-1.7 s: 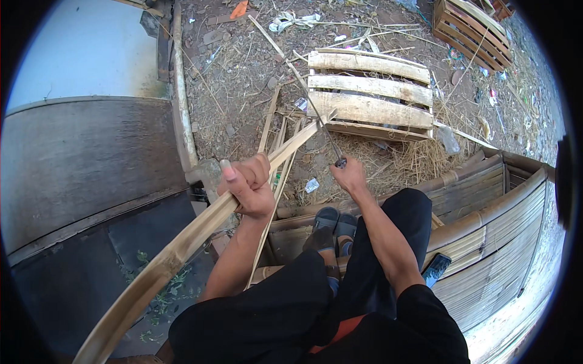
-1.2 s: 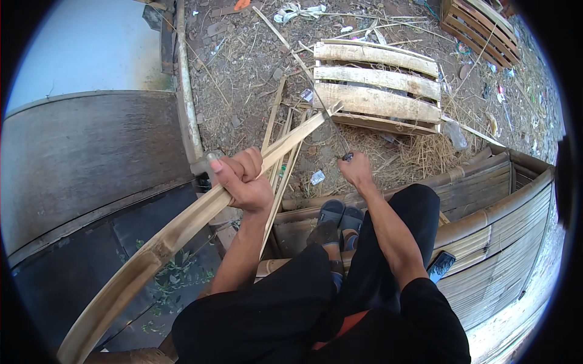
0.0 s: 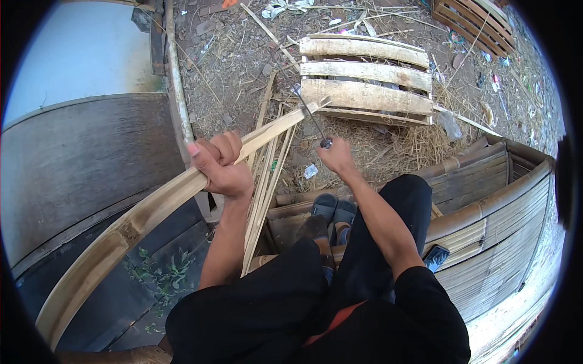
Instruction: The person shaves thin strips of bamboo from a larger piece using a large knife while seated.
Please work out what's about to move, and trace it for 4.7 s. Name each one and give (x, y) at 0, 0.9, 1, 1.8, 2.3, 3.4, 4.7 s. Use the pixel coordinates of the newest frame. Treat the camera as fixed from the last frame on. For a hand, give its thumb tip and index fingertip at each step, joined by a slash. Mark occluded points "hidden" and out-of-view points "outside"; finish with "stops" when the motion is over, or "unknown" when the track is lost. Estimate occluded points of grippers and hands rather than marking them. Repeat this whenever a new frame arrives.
long split bamboo slat: (189, 182) (217, 205) (215, 204) (226, 216) (218, 208) (209, 210) (204, 212)
large knife (machete): (313, 119) (328, 110) (323, 115) (324, 120) (288, 120) (307, 112) (347, 123)
left hand: (188, 143)/(214, 166) (222, 166)/(240, 184) (221, 166)/(239, 184) (234, 194)/(244, 195) (223, 179)/(236, 192) (212, 176)/(228, 195) (207, 177)/(225, 195)
right hand: (319, 147)/(325, 145) (342, 148)/(349, 145) (334, 147)/(340, 144) (337, 147)/(342, 144) (326, 149)/(331, 145) (341, 146)/(345, 141) (359, 155)/(366, 155)

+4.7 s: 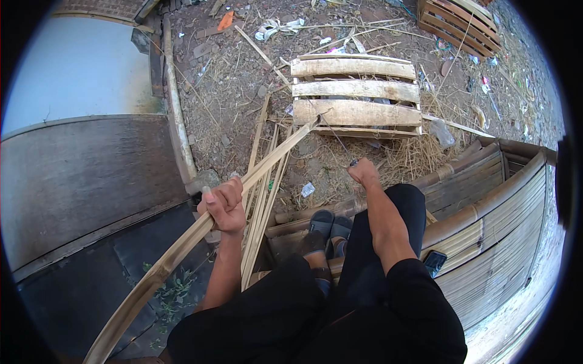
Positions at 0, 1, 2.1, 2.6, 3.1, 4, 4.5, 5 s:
long split bamboo slat: (202, 226) (205, 217) (230, 196) (242, 195) (221, 194) (203, 193) (185, 187) (136, 230)
large knife (machete): (339, 141) (301, 124) (280, 121) (329, 124) (337, 127) (332, 131) stops
left hand: (205, 193)/(221, 211) (206, 202)/(229, 200) (253, 193)/(259, 194) (276, 176)/(261, 191) (252, 174)/(246, 192) (222, 160)/(225, 182) (196, 154)/(215, 171) (90, 260)/(104, 221)
right hand: (351, 171)/(359, 170) (325, 163)/(330, 158) (322, 163)/(328, 159) (345, 162)/(353, 163) (351, 161)/(357, 164) (346, 169)/(351, 169) (344, 165)/(350, 167) (343, 165)/(353, 162)

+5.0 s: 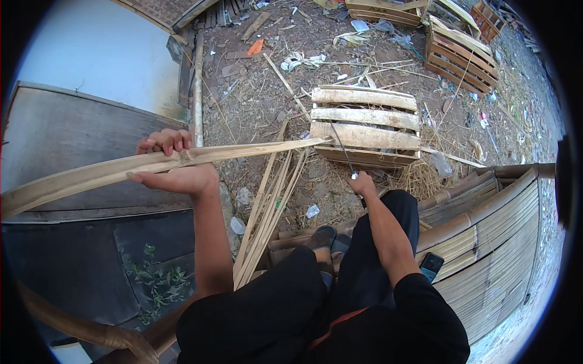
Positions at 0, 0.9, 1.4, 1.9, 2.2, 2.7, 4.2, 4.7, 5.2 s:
long split bamboo slat: (187, 158) (218, 201) (233, 213) (238, 207) (231, 211) (226, 202) (216, 195) (208, 189) (204, 163)
large knife (machete): (343, 150) (276, 152) (264, 162) (325, 152) (267, 183) (321, 151) (329, 151) (341, 163) (337, 142)
left hand: (129, 171)/(158, 145) (174, 210)/(188, 214) (189, 235)/(208, 232) (193, 231)/(208, 228) (185, 241)/(205, 235) (175, 231)/(196, 225) (155, 217)/(174, 216) (145, 205)/(168, 200) (142, 178)/(158, 162)
right hand: (348, 180)/(357, 179) (304, 199)/(308, 195) (303, 204)/(310, 197) (337, 186)/(344, 184) (298, 207)/(305, 201) (327, 188)/(334, 188) (333, 186)/(340, 191) (337, 190)/(343, 183) (335, 174)/(342, 171)

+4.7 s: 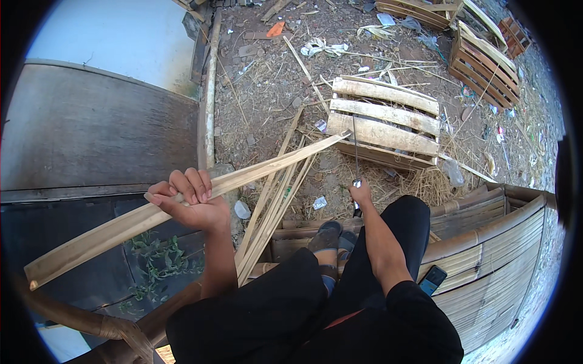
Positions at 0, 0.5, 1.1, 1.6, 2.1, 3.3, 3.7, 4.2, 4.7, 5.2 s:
long split bamboo slat: (219, 185) (216, 155) (222, 142) (218, 140) (222, 147) (219, 148) (227, 149) (233, 147) (225, 151) (219, 147)
large knife (machete): (356, 159) (356, 138) (358, 141) (321, 123) (303, 129) (299, 130) (343, 134) (351, 138) (354, 140) (359, 144)
left hand: (147, 199)/(172, 194) (144, 170)/(162, 150) (139, 153)/(156, 138) (137, 144)/(157, 129) (140, 153)/(157, 137) (142, 166)/(160, 138) (148, 172)/(165, 140) (151, 176)/(170, 139) (145, 180)/(162, 145) (138, 169)/(158, 139)
right hand: (349, 187)/(356, 179) (350, 171)/(357, 168) (358, 168)/(363, 168) (337, 159)/(341, 156) (329, 163)/(335, 160) (330, 167)/(335, 161) (354, 166)/(361, 163) (360, 167)/(367, 166) (357, 166)/(365, 165) (363, 169)/(371, 164)

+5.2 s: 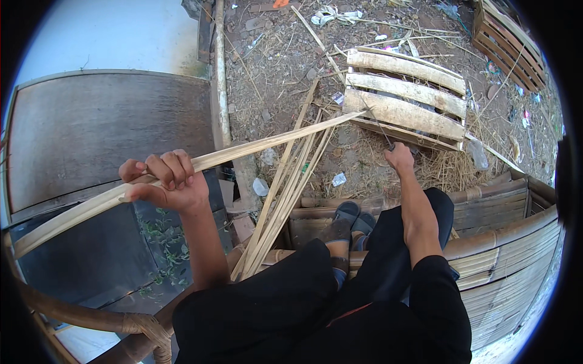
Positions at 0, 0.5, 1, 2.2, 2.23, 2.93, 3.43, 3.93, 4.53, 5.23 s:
long split bamboo slat: (206, 161) (210, 164) (206, 161) (201, 172) (200, 173) (206, 173) (242, 197) (251, 204) (256, 206) (237, 190)
large knife (machete): (379, 124) (381, 126) (382, 129) (352, 115) (364, 114) (256, 121) (212, 151) (330, 103) (345, 104) (361, 104)
left hand: (126, 201)/(140, 166) (127, 202)/(140, 167) (125, 197)/(138, 164) (129, 200)/(145, 178) (129, 201)/(145, 180) (126, 221)/(140, 181) (159, 280)/(187, 253) (169, 290)/(198, 258) (163, 289)/(200, 259) (143, 262)/(178, 238)
right hand: (383, 151)/(392, 146) (388, 155)/(396, 150) (389, 157)/(398, 155) (357, 152)/(363, 151) (371, 153)/(377, 155) (310, 167)/(316, 160) (294, 201)/(302, 203) (356, 140)/(360, 157) (366, 132)/(368, 144) (377, 132)/(379, 142)

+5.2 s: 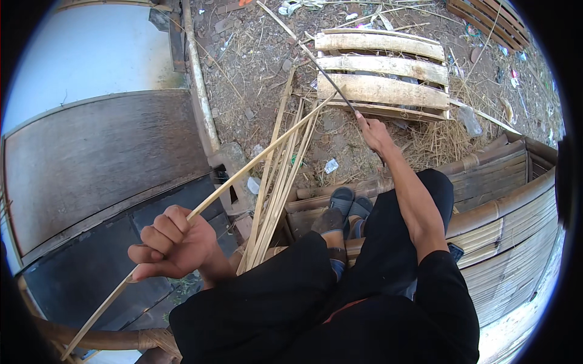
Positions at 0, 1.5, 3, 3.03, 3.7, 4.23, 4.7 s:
long split bamboo slat: (205, 204) (185, 193) (187, 185) (185, 187) (185, 182) (183, 183) (173, 189)
large knife (machete): (335, 87) (327, 88) (334, 79) (331, 80) (344, 84) (356, 92) (361, 97)
left hand: (133, 283)/(159, 257) (114, 237)/(142, 233) (115, 216)/(137, 227) (115, 217)/(137, 228) (113, 210)/(136, 223) (117, 207)/(139, 222) (121, 205)/(142, 211)
right hand: (355, 114)/(361, 124) (343, 106)/(347, 124) (352, 96)/(359, 106) (351, 95)/(357, 105) (360, 103)/(364, 110) (372, 111)/(376, 119) (368, 128)/(374, 129)

